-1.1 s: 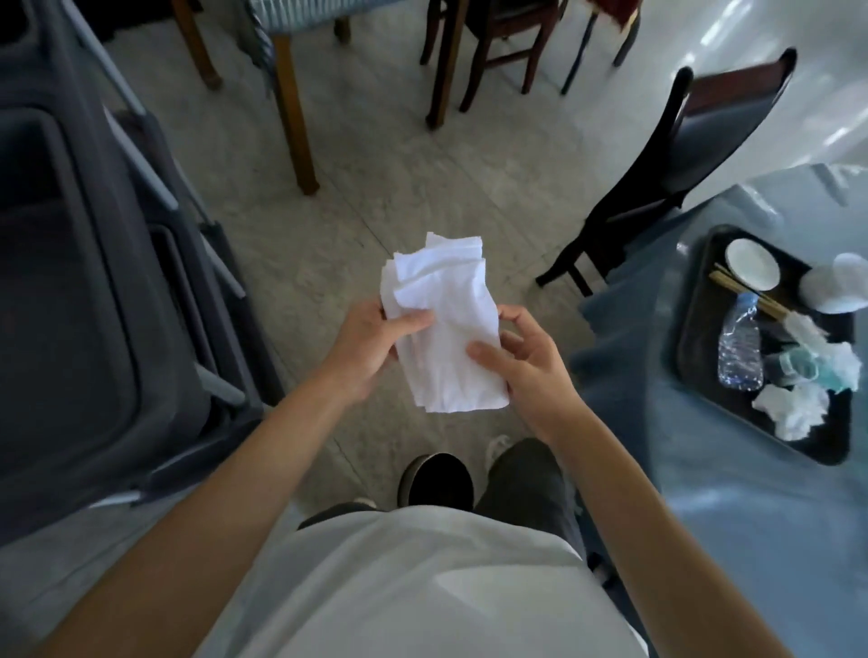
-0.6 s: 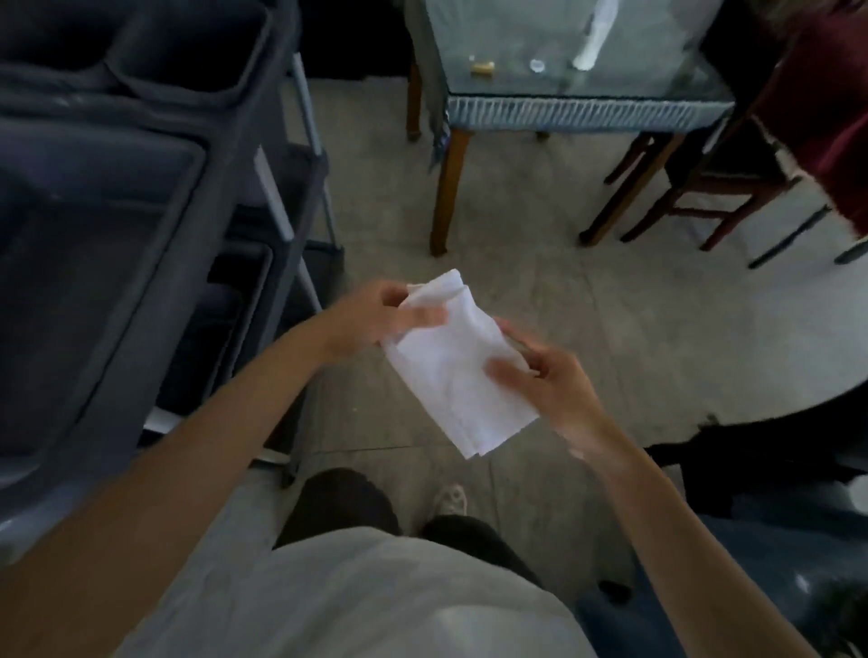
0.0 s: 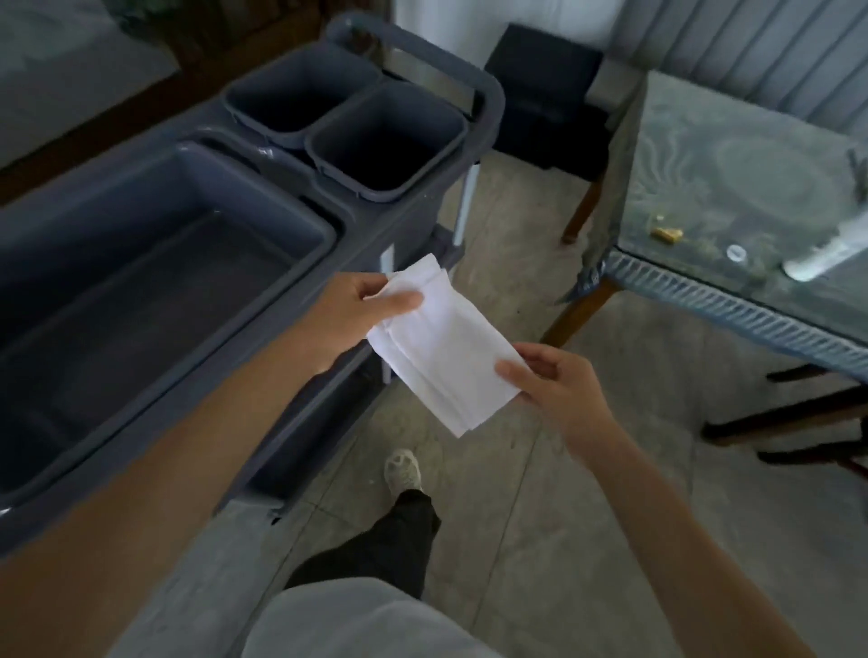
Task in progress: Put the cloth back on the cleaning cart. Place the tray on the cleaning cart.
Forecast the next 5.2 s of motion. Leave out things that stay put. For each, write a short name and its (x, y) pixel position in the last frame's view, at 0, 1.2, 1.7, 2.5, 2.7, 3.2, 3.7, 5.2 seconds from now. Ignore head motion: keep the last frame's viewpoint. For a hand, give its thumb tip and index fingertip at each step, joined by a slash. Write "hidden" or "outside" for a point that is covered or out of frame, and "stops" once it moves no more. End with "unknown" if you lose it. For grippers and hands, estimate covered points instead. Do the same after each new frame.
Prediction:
white folded cloth: (445, 346) (441, 158) (437, 183) hidden hidden hidden hidden hidden
left hand: (420, 298)/(417, 303) (444, 150)/(411, 133) (429, 201)/(417, 184) (316, 393)/(176, 419) outside unknown
right hand: (501, 362)/(502, 349) (469, 160)/(463, 102) (450, 190)/(406, 159) (357, 346)/(200, 302) (382, 627)/outside unknown

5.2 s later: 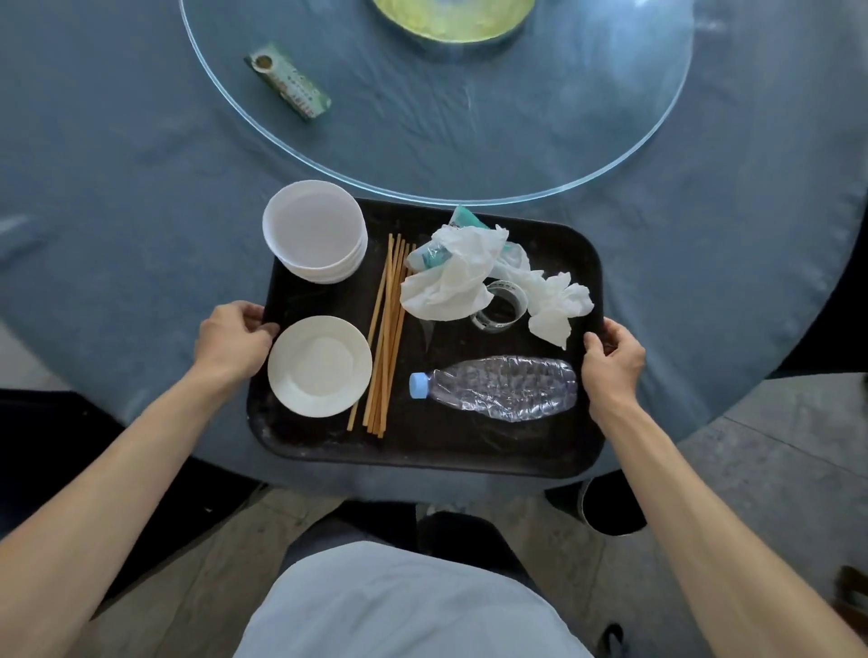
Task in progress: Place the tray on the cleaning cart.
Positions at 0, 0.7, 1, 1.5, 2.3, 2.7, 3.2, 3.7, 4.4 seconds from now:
black tray with dishes and trash: (430, 336) (625, 414) (743, 525) outside outside outside outside outside outside
left hand: (273, 327)/(266, 317) (436, 322)/(434, 310) (561, 388)/(569, 380) (799, 618)/(826, 583) outside outside outside outside outside
right hand: (590, 337)/(594, 321) outside outside outside unknown

